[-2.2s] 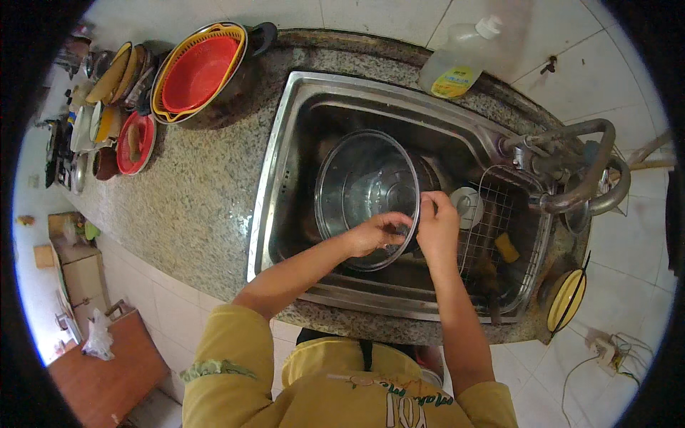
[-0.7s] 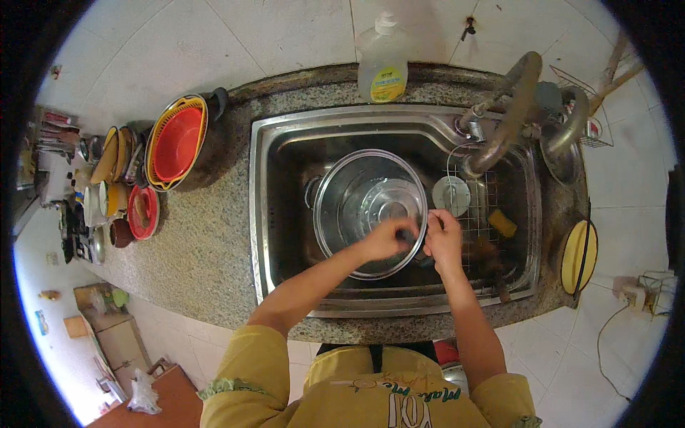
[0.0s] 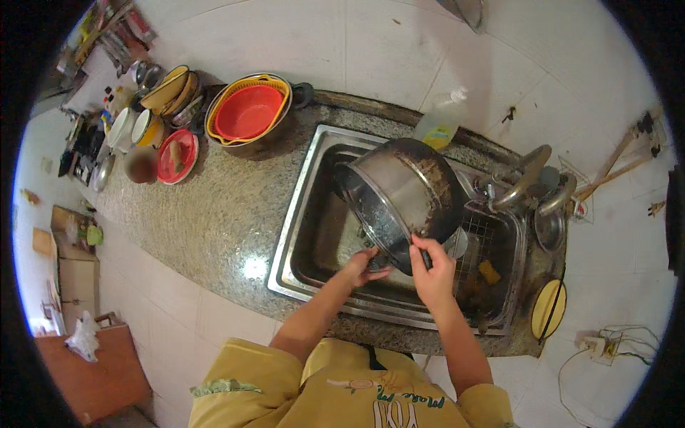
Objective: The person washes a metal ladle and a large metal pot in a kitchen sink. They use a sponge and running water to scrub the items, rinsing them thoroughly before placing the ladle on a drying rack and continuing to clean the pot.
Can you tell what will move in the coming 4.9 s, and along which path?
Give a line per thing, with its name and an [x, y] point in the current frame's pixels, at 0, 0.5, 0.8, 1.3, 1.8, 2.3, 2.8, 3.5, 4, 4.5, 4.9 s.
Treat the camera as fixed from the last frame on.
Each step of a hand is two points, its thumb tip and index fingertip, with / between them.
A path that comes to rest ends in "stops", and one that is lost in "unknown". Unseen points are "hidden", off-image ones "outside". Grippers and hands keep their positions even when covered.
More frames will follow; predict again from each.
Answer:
large metal pot: [401, 201] [389, 223] [398, 221] [392, 226] [408, 232] [408, 232] [408, 232] [408, 232] [397, 228] [401, 237] [402, 239]
steel wool scrubber: [377, 260] [384, 266] [387, 269] [317, 230] [334, 249] [385, 235] [401, 226] [424, 213] [437, 228] [432, 229] [428, 229]
curved faucet spout: [529, 175] [529, 175] [529, 175] [529, 175] [514, 174] [527, 176] stops
left hand: [378, 247]/[383, 252] [422, 263]/[426, 262] [392, 259]/[391, 258] [332, 234]/[325, 226] [349, 249]/[339, 243] [394, 229]/[389, 227] [458, 217]/[454, 203] [429, 228]/[418, 217] [439, 237]/[429, 215] [434, 214]/[432, 209] [439, 231]/[436, 227]
right hand: [413, 247]/[415, 237] [378, 301]/[371, 290] [416, 263]/[418, 251] [445, 216]/[439, 214] [457, 228]/[463, 216] [468, 209]/[476, 190] [456, 199]/[442, 195] [439, 210]/[438, 206] [449, 223]/[458, 215] [451, 239]/[448, 237] [455, 243]/[450, 241]

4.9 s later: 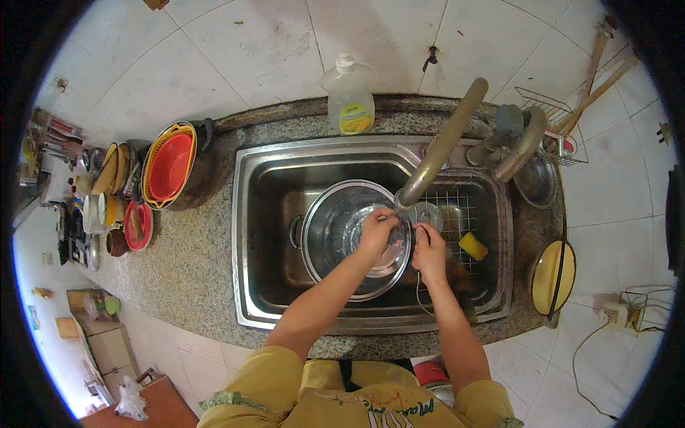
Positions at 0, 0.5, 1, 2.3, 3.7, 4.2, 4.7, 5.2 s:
steel wool scrubber: [385, 219] [373, 255] [362, 286] [349, 258] [377, 211] [380, 245] [363, 243] [359, 218]
left hand: [398, 219]/[395, 214] [356, 186]/[358, 182] [353, 297]/[362, 287] [349, 271]/[355, 259] [375, 221]/[371, 204] [373, 258]/[376, 233] [359, 266]/[366, 242] [361, 239]/[362, 216]

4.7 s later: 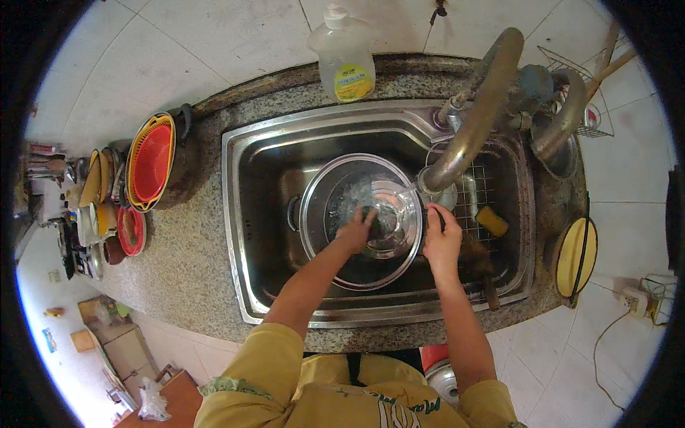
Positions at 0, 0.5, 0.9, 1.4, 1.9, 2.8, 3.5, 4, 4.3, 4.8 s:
steel wool scrubber: [370, 219] [364, 192] [392, 252] [361, 180] [401, 194] [482, 228] stops
left hand: [368, 245]/[374, 219] [368, 216]/[367, 191] [398, 253]/[399, 251] [358, 178]/[362, 171] [326, 267]/[336, 254] [414, 176]/[412, 177] [307, 192]/[310, 175] [412, 206]/[420, 209] [340, 264]/[334, 244] [400, 211]/[396, 204]
right hand: [430, 211]/[428, 207] [432, 214]/[430, 210] [431, 215]/[428, 211] [428, 217]/[424, 214] [425, 218]/[423, 213] [432, 227]/[426, 224] [431, 229]/[425, 225] [431, 232]/[425, 229] stops

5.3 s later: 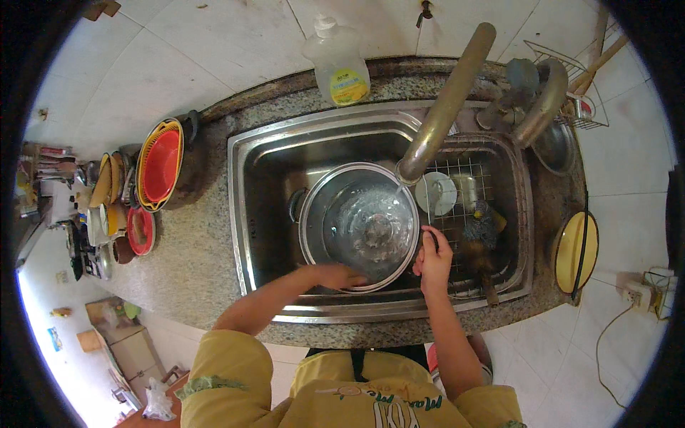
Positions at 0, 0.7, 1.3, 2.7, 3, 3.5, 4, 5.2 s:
large metal pot: [359, 228] [340, 223] [336, 199] [345, 210] [375, 214] [407, 257] [398, 251] [394, 257]
left hand: [353, 277]/[358, 270] [269, 184]/[263, 170] [357, 83]/[348, 62] [240, 126]/[242, 127] [288, 186]/[270, 162] [352, 152]/[336, 143] [449, 188]/[472, 205] [456, 274]/[465, 260]
right hand: [426, 232]/[422, 228] [420, 233]/[419, 226] [397, 228]/[396, 232] [443, 232]/[439, 222] [480, 249]/[475, 217] [495, 297]/[498, 242] [473, 301]/[483, 242] [495, 303]/[493, 235]

